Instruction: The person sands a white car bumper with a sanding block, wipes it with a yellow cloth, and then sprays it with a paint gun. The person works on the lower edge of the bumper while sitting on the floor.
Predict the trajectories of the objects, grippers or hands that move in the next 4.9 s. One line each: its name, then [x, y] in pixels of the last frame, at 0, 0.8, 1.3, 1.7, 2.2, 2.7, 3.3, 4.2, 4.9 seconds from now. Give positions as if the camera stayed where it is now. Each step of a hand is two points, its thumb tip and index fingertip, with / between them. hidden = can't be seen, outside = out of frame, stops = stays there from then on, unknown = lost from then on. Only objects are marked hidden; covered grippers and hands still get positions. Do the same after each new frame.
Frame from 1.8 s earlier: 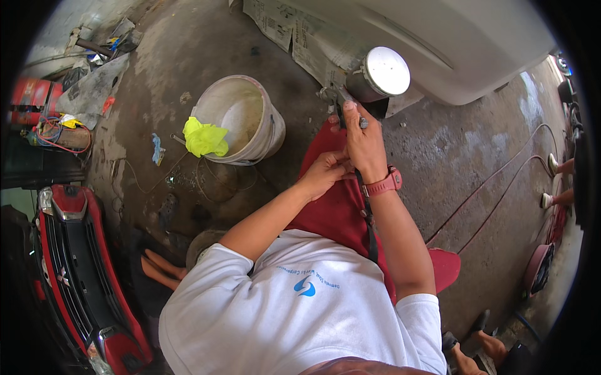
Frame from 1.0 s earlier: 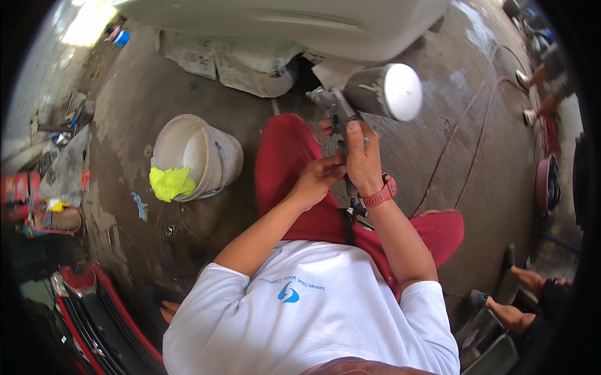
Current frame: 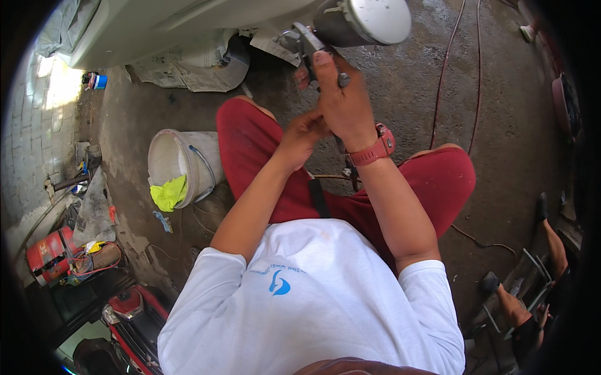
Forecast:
metal paint spray gun with cup: [327, 37] [374, 38] [354, 27] [398, 31] [328, 53] [315, 51] [321, 50] [376, 35] outside
left hand: [331, 125]/[338, 112] [351, 120]/[358, 113] [279, 138]/[276, 120] [305, 135]/[307, 120] [320, 128]/[323, 118] [316, 133]/[323, 123] [319, 134]/[328, 119] [344, 117]/[353, 105] [276, 133]/[269, 118]
right hand: [316, 52]/[305, 45] [357, 49]/[346, 35] [353, 38]/[323, 39] [368, 53]/[352, 50] [316, 74]/[320, 45] [302, 74]/[300, 59] [310, 72]/[312, 46] [357, 49]/[356, 26] [385, 12]/[346, 1]

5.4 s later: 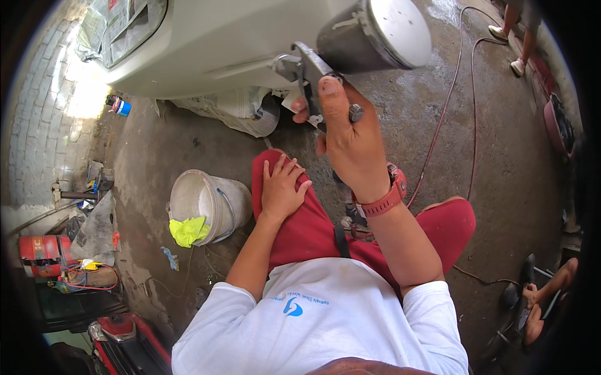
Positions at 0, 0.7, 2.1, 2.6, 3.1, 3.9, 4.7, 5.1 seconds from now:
metal paint spray gun with cup: [329, 61] [441, 56] [450, 57] [312, 74] [442, 70] [305, 63] [477, 46] [401, 16]
left hand: [309, 183]/[302, 169] [323, 171]/[323, 159] [395, 139]/[403, 139] [324, 169]/[335, 161] [312, 181]/[307, 161] unknown
right hand: [329, 75]/[303, 78] [456, 53]/[410, 51] [456, 58]/[406, 55] [314, 91]/[290, 100] [449, 78]/[414, 69] [309, 77]/[285, 91] [497, 43]/[446, 33] [412, 16]/[362, 30]

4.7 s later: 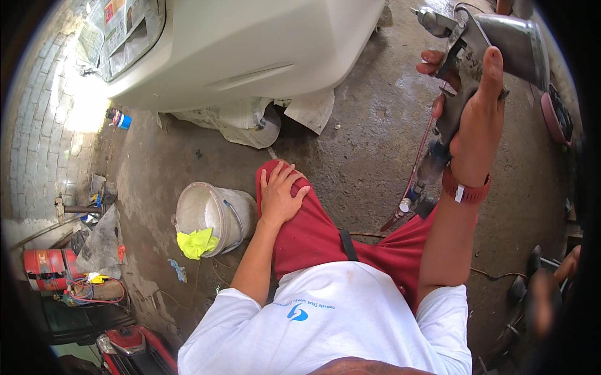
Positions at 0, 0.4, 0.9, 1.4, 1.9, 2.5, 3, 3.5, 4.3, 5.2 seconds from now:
metal paint spray gun with cup: [477, 52] [405, 27] [357, 122] [361, 148] [342, 132] [419, 115] [383, 122] [359, 124] [388, 114] [422, 104]
left hand: [307, 190]/[300, 176] [308, 189]/[301, 175] [315, 191]/[312, 179] [341, 213]/[347, 199] [337, 211]/[343, 191] [299, 187]/[293, 173] [298, 185]/[291, 172] unknown
right hand: [497, 48]/[447, 39] [418, 28]/[366, 41] [352, 141]/[335, 126] [356, 162]/[351, 139] [344, 149]/[335, 131] [413, 122]/[389, 116] [372, 136]/[368, 120] [357, 135]/[341, 134] [382, 126]/[363, 122] [421, 111]/[394, 109]

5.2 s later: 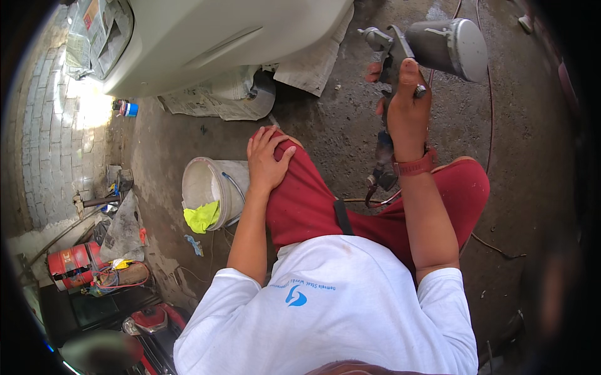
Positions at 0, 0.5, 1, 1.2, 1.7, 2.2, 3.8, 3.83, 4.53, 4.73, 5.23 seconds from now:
metal paint spray gun with cup: [411, 51] [322, 69] [403, 59] [357, 69] [331, 68] [444, 61] [438, 70] [441, 71] [375, 88] [373, 93] [406, 91]
right hand: [409, 59]/[379, 60] [321, 88]/[308, 79] [389, 71]/[383, 54] [346, 90]/[343, 69] [327, 87]/[314, 89] [450, 63]/[416, 54] [421, 75]/[406, 57] [427, 75]/[409, 56] [379, 127]/[347, 98] [382, 122]/[350, 85] [409, 114]/[366, 98]

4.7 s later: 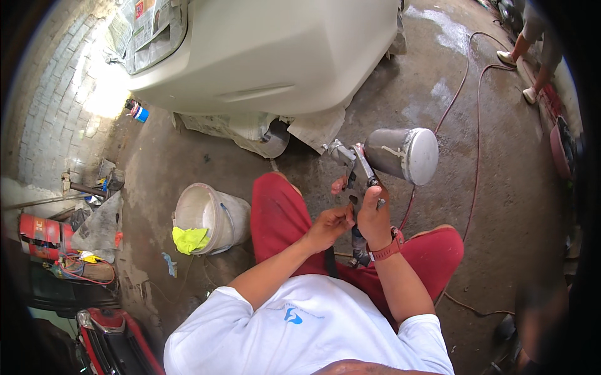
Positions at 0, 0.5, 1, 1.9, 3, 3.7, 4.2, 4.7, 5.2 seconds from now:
metal paint spray gun with cup: [372, 161] [399, 164] [372, 163] [410, 128] [366, 133] [349, 152] [431, 143] [354, 146] [347, 161]
left hand: [353, 224]/[350, 223] [301, 211]/[296, 192] [300, 203]/[294, 187] [301, 202]/[294, 187] unknown
right hand: [376, 186]/[355, 152] [398, 181]/[366, 165] [362, 182]/[357, 156] [410, 143]/[368, 134] [354, 163]/[347, 124] [343, 182]/[329, 143] [436, 169]/[397, 130] [345, 168]/[341, 143] [338, 181]/[336, 160]

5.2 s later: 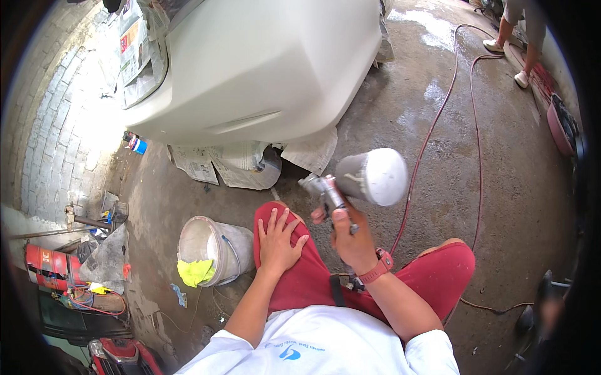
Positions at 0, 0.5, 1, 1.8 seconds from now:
metal paint spray gun with cup: [343, 186] [387, 174] [338, 188] [328, 178]
left hand: [306, 238]/[297, 221] [305, 238]/[295, 222] [305, 238]/[296, 221] outside
right hand: [335, 209]/[331, 186] [375, 188]/[365, 167] [332, 209]/[326, 182] [318, 217]/[313, 168]

